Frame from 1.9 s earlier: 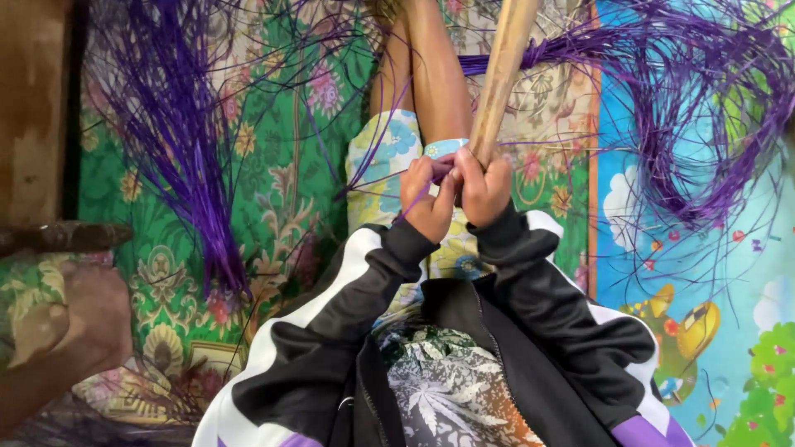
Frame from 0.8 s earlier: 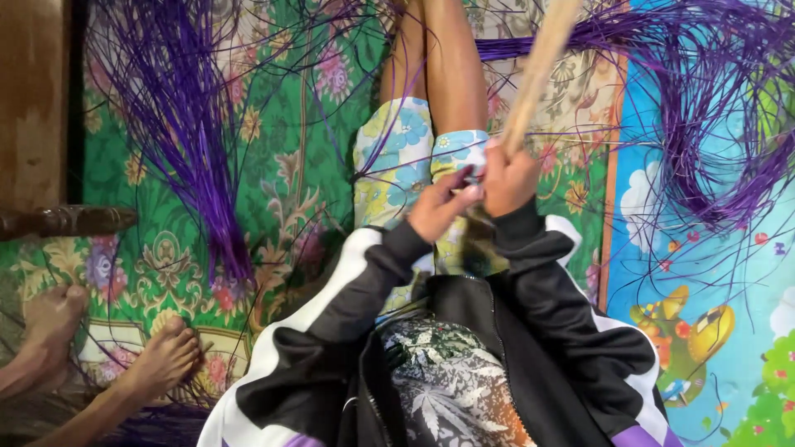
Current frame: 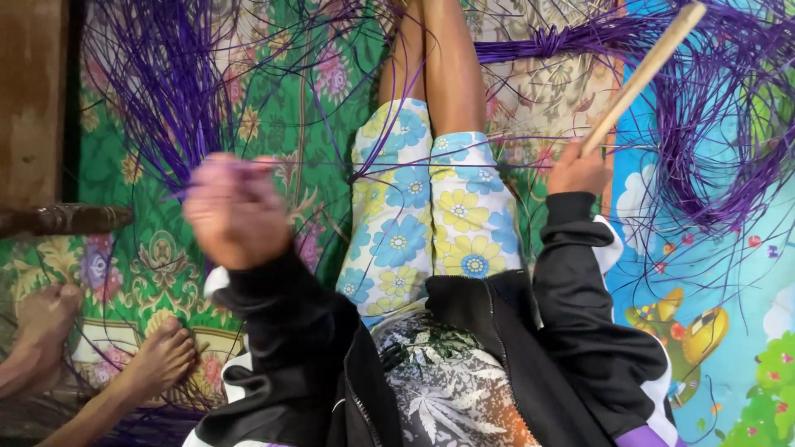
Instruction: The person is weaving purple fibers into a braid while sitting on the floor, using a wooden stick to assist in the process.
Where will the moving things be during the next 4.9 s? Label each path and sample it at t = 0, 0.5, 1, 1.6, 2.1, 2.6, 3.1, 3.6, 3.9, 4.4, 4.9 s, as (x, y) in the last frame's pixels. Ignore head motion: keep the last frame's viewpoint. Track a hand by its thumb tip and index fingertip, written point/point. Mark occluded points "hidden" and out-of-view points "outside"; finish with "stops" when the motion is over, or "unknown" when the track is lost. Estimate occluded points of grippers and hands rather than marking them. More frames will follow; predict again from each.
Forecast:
flat wooden stick: (641, 81) (678, 137) (546, 78) (442, 76) (645, 59) (477, 65) (569, 60) (661, 61) (529, 41) (616, 32) (662, 105)
single purple fiber strand: (404, 164) (410, 164) (393, 126) (432, 165) (437, 122) (451, 150) (449, 123) (347, 73) (476, 161) (493, 165) (444, 137)
left hand: (213, 170)/(238, 182) (159, 177)/(158, 149) (391, 164)/(387, 158) (437, 181)/(428, 192) (412, 196)/(403, 198) (444, 179)/(438, 182) (427, 185)/(418, 187) (345, 136)/(335, 99) (476, 172)/(478, 172) (471, 181)/(476, 173) (274, 97)/(281, 87)
right hand: (575, 139)/(576, 152) (609, 158)/(612, 162) (506, 140)/(490, 156) (434, 154)/(449, 159) (586, 124)/(594, 132) (463, 154)/(459, 161) (520, 117)/(530, 130) (590, 124)/(594, 133) (489, 126)/(497, 141) (535, 114)/(534, 136) (594, 150)/(595, 159)

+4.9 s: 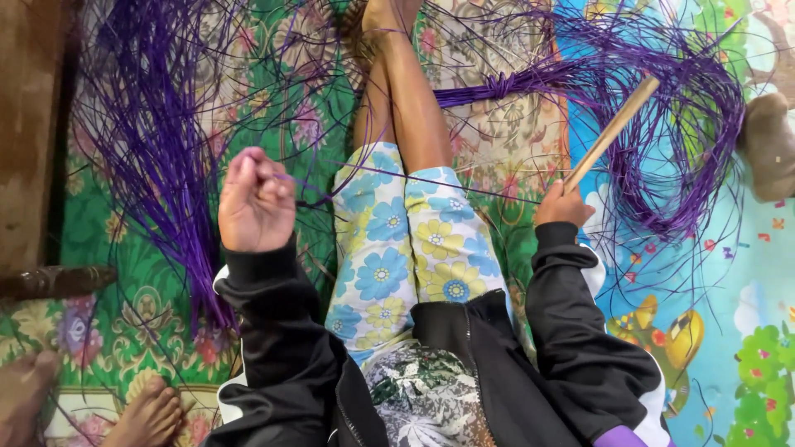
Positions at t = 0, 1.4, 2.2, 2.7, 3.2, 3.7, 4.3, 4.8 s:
flat wooden stick: (609, 135) (597, 127) (510, 99) (479, 110) (538, 107) (575, 127) (513, 126) (628, 118)
single purple fiber strand: (416, 179) (370, 168) (467, 237) (453, 227) (451, 223) (361, 171) (447, 255) (478, 230)
left hand: (256, 157)/(262, 148) (328, 196)/(334, 200) (420, 203)/(379, 158) (462, 231)/(459, 243) (425, 241)/(413, 271) (280, 242)/(287, 260) (443, 255)/(443, 247) (388, 267)/(391, 268)
right hand: (557, 179)/(560, 187) (544, 176)/(544, 184) (480, 162)/(479, 186) (457, 183)/(459, 212) (498, 165)/(499, 183) (538, 179)/(543, 182) (476, 213)/(466, 231) (570, 186)/(569, 189)

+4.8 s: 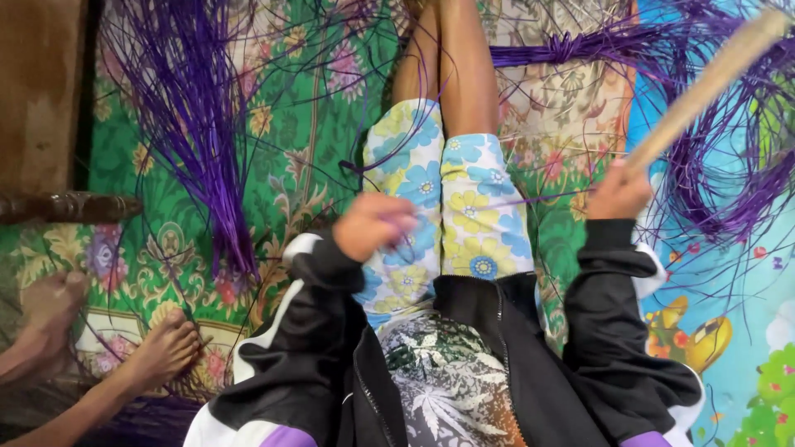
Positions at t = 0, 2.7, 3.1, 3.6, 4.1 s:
flat wooden stick: (698, 94) (674, 71) (551, 83) (497, 64) (479, 86)
small bunch of purple fibers: (391, 151) (460, 136) (461, 154) (462, 150) (504, 142)
left hand: (413, 233)/(415, 234) (423, 160)/(424, 152) (453, 161)/(444, 163) (466, 177)/(460, 177) (467, 175)/(459, 173)
right hand: (615, 166)/(612, 169) (615, 160)/(611, 168) (503, 142)/(484, 162) (472, 150)/(462, 159) (461, 155)/(479, 156)

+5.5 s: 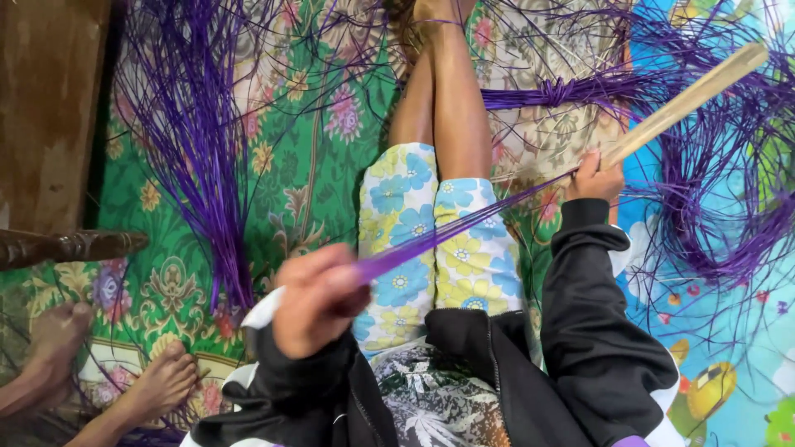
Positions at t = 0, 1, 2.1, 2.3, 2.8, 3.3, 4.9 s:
flat wooden stick: (677, 110) (526, 78) (659, 114) (665, 125) (737, 188) (745, 182) hidden
small bunch of purple fibers: (466, 223) (479, 164) (461, 197) (429, 191) (383, 213) (46, 239) (452, 210)
left hand: (348, 274)/(350, 297) (471, 182)/(467, 172) (357, 206)/(356, 223) (282, 190)/(286, 219) (43, 179)/(53, 205) (87, 164)/(85, 167) (268, 46)/(264, 11)
right hand: (594, 150)/(598, 152) (473, 156)/(497, 163) (579, 162)/(583, 162) (593, 170)/(601, 170) (667, 216)/(668, 229) (678, 217)/(675, 223) outside

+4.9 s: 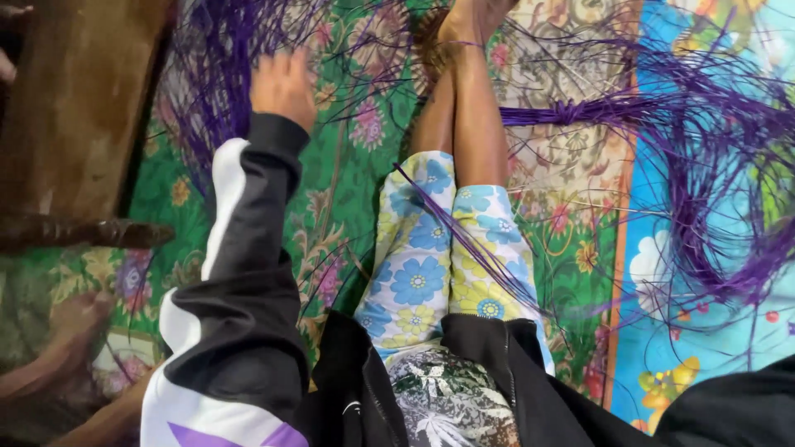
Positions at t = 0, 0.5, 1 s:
small bunch of purple fibers: (470, 242) (469, 241) (227, 73)
left hand: (309, 86)/(311, 56) (416, 206)/(423, 205) (234, 86)/(218, 92)

